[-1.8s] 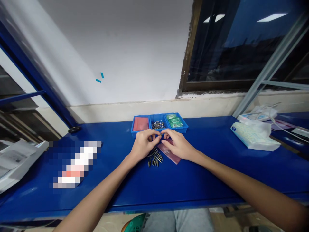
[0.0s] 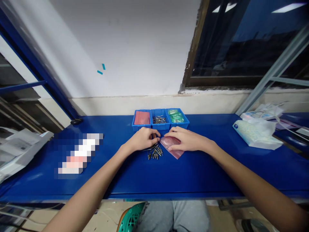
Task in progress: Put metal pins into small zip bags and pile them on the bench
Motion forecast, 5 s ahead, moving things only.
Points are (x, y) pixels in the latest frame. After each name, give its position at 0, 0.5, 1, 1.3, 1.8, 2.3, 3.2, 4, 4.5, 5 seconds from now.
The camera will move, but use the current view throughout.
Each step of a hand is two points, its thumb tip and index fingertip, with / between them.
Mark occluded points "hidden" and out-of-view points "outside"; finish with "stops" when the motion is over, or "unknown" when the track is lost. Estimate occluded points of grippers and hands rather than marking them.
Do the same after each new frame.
small metal pin: hidden (154, 142) (156, 137) (163, 125) (162, 130) (164, 130) (165, 128) (165, 131) stops
left hand: (158, 139)/(161, 138) (152, 144)/(157, 142) (156, 138)/(156, 137) (162, 122)/(163, 122) (161, 130)/(161, 131) (163, 132)/(165, 130) (165, 137)/(166, 128) (165, 132)/(163, 127) (161, 132)/(163, 130) (162, 129)/(159, 127)
right hand: (170, 148)/(164, 138) (163, 148)/(160, 146) (163, 141)/(161, 142) (163, 130)/(161, 130) (166, 131)/(164, 134) (164, 132)/(164, 136) (167, 129)/(167, 133) (165, 133)/(166, 137) (165, 132)/(165, 135) (166, 132)/(165, 134)

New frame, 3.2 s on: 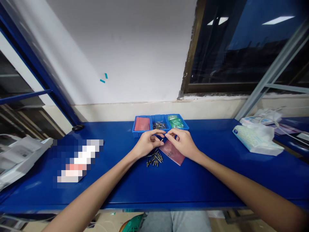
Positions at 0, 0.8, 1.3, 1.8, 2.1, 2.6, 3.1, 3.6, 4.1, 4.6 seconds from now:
small metal pin: (165, 135) (164, 138) (163, 137) (163, 137) (164, 124) hidden hidden hidden hidden hidden
small metal pin: hidden hidden hidden hidden (147, 157) (147, 157) (147, 157) (151, 154) (158, 144) (159, 142)
left hand: (165, 144)/(166, 134) (165, 138)/(163, 133) (161, 138)/(163, 136) (162, 135)/(159, 133) (155, 132)/(156, 128) (153, 135)/(155, 133) (151, 155)/(153, 150) (149, 154)/(151, 154) (158, 145)/(158, 143) (157, 144)/(160, 141)
right hand: (166, 135)/(167, 140) (165, 139)/(166, 143) (165, 139)/(165, 141) (166, 138)/(165, 140) (166, 124)/(164, 123) (160, 145)/(159, 147) (160, 147)/(159, 150) (159, 149)/(159, 151) (160, 146)/(161, 149) (161, 146)/(161, 147)

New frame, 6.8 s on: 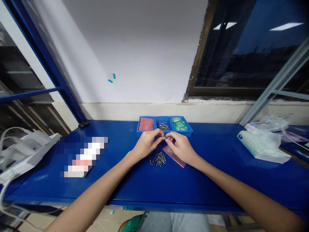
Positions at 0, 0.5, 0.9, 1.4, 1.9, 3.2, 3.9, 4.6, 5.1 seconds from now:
small metal pin: (165, 137) (166, 138) (165, 137) (168, 129) hidden hidden hidden hidden hidden
small metal pin: hidden hidden hidden hidden (152, 150) (166, 138) stops
left hand: (164, 138)/(164, 137) (165, 140)/(165, 138) (164, 137)/(164, 136) (161, 133)/(160, 134) (155, 139)/(156, 140) (164, 136)/(167, 136) (164, 138)/(166, 136) (164, 139)/(166, 139) (166, 137)/(166, 132)
right hand: (166, 139)/(164, 139) (167, 137)/(166, 139) (165, 139)/(164, 140) (169, 129)/(168, 131) (166, 143)/(166, 147) (166, 142)/(166, 145) (168, 139)/(166, 142) (167, 138)/(167, 145) (165, 140)/(166, 144)

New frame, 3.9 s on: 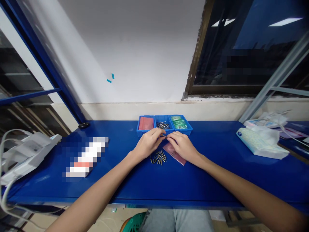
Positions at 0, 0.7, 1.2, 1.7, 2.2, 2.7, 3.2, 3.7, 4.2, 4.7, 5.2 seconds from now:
small metal pin: hidden hidden hidden hidden (151, 159) (151, 159) (152, 159) (156, 149) (163, 142) (165, 138) (165, 137)
left hand: (164, 137)/(166, 135) (164, 138)/(166, 137) (166, 136)/(165, 131) (165, 138)/(166, 137) (162, 129)/(164, 128) (158, 138)/(158, 138) (152, 164)/(153, 157) (156, 152)/(154, 150) (165, 144)/(163, 142) (164, 138)/(165, 135) (163, 139)/(165, 138)
right hand: (168, 138)/(166, 141) (167, 137)/(167, 144) (165, 139)/(166, 142) (167, 138)/(167, 142) (169, 134)/(167, 136) (168, 140)/(164, 140) (164, 148)/(163, 151) (164, 147)/(163, 149) (167, 142)/(166, 146) (167, 140)/(167, 145) (166, 138)/(167, 144)

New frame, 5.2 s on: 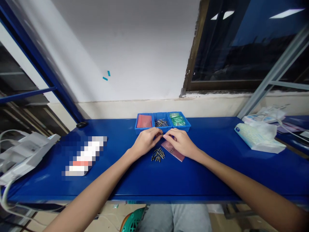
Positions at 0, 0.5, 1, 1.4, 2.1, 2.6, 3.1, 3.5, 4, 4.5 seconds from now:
small metal pin: (163, 135) (165, 133) (164, 134) (164, 132) (164, 134) (165, 133) (164, 133) (164, 133) (166, 131) (167, 120)
left hand: (161, 136)/(163, 135) (165, 134)/(165, 132) (162, 135)/(163, 134) (162, 133)/(166, 130) (162, 136)/(164, 135) (165, 135)/(166, 134) (163, 133)/(164, 132) (162, 132)/(163, 132) (163, 134)/(164, 133) (156, 128)/(157, 123)
right hand: (164, 136)/(165, 141) (165, 136)/(164, 139) (165, 136)/(165, 140) (165, 136)/(164, 137) (165, 135)/(165, 138) (166, 135)/(165, 136) (167, 134)/(165, 135) (167, 134)/(165, 136) (169, 132)/(168, 135) (169, 122)/(167, 123)

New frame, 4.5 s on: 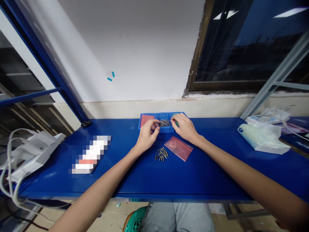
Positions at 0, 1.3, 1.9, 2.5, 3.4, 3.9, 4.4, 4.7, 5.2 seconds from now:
small metal pin: hidden hidden (161, 149) (161, 146) (168, 138) (168, 138) (168, 134) stops
left hand: (159, 128)/(161, 123) (160, 149)/(162, 148) (160, 151)/(163, 148) (157, 147)/(160, 147) (165, 140)/(168, 139) (167, 137)/(168, 137) (166, 134)/(170, 129) (168, 135)/(170, 133) (167, 136)/(169, 135)
right hand: (172, 122)/(170, 124) (168, 146)/(169, 147) (168, 146)/(168, 147) (167, 145)/(167, 147) (171, 138)/(171, 141) (168, 139)/(170, 143) (169, 137)/(168, 138) stops

